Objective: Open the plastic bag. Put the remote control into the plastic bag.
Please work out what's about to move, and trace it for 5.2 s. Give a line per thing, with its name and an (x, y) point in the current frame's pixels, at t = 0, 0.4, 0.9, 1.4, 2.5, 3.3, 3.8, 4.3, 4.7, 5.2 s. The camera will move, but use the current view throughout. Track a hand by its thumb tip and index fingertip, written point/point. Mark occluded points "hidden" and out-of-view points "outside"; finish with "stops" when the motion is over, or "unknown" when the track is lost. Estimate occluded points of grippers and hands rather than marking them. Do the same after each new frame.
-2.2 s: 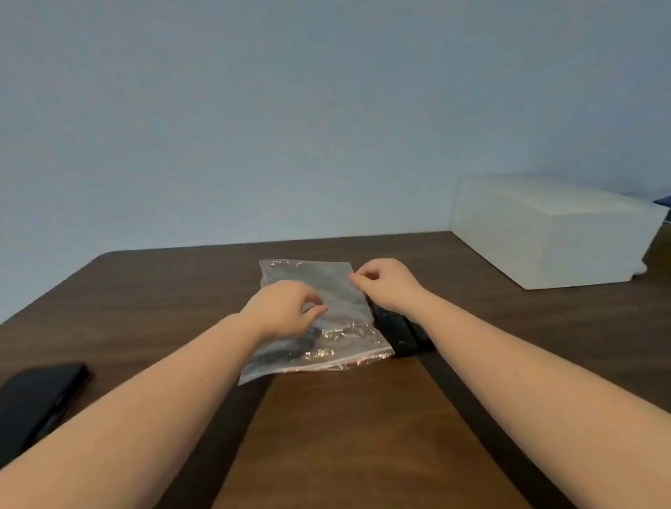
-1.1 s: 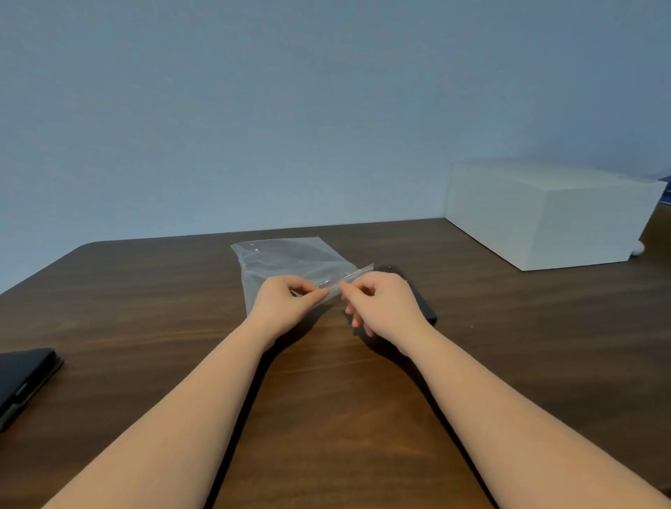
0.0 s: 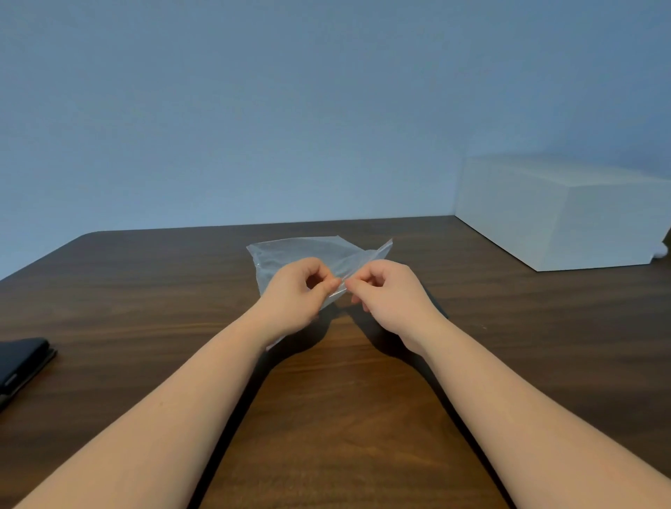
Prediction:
long black remote control: hidden hidden hidden hidden (408, 215) (345, 275) (340, 284) (320, 271) (305, 259) (300, 254)
short black remote control: (419, 289) (419, 289) (419, 289) (419, 289) (419, 289) (419, 289) (419, 289) (419, 289) (419, 289) (400, 275)
left hand: (338, 276)/(334, 288) (299, 254)/(296, 264) (279, 257)/(288, 222) (255, 248)/(265, 225) (300, 275)/(311, 267) (312, 272)/(325, 262) (327, 285)/(346, 278) (310, 279)/(331, 274) (310, 284)/(332, 277) (306, 283)/(329, 271)
right hand: (348, 276)/(347, 290) (361, 279)/(368, 296) (362, 292)/(376, 297) (376, 280)/(386, 291) (412, 231)/(413, 217) (358, 281)/(358, 266) (348, 305)/(341, 280) (342, 290)/(342, 292) (331, 295)/(325, 293) (391, 268)/(391, 253)

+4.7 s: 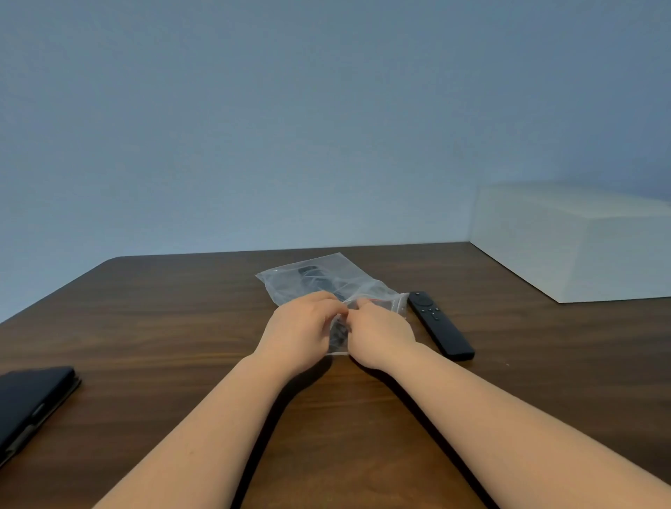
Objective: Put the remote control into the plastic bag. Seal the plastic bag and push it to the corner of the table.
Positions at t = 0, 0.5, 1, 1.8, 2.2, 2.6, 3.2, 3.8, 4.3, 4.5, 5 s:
short black remote control: (440, 324) (420, 311) (434, 312) (370, 311) (367, 320) (359, 312) (352, 295) (345, 285) (350, 282) stops
left hand: (329, 316)/(350, 309) (324, 315)/(347, 302) (333, 327)/(350, 285) (340, 333)/(355, 281) (337, 333)/(354, 281) (337, 335)/(353, 280) (334, 338)/(354, 283) (345, 334)/(347, 316) (303, 339)/(312, 330) (311, 339)/(312, 334) (313, 325)/(310, 326)
right hand: (349, 326)/(342, 323) (409, 301)/(408, 285) (438, 317)/(438, 295) (366, 317)/(371, 303) (355, 343)/(387, 336) (367, 327)/(372, 336) (365, 315)/(353, 296) (370, 318)/(365, 317) (418, 299)/(401, 293) (414, 322)/(386, 307) (424, 308)/(410, 312)

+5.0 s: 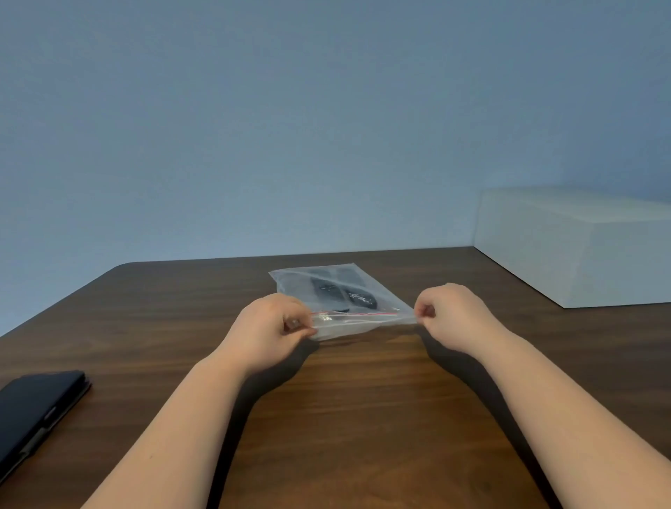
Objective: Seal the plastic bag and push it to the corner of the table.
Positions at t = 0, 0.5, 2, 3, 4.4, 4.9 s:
clear plastic zip bag: (340, 300) (341, 304) (343, 305) (354, 311) (451, 274) (468, 273)
long black remote control: (328, 293) (335, 295) (337, 298) (342, 299) (445, 266) (464, 264)
short black remote control: (356, 291) (366, 293) (363, 291) (372, 296) (462, 265) (482, 261)
left hand: (316, 330)/(314, 331) (334, 329)/(338, 326) (336, 329)/(338, 330) (315, 292)/(315, 331) (469, 287)/(445, 264) (481, 282)/(454, 274)
right hand: (427, 314)/(413, 318) (364, 332)/(359, 305) (345, 323)/(345, 334) (448, 302)/(429, 296) (481, 290)/(479, 294) (506, 290)/(504, 299)

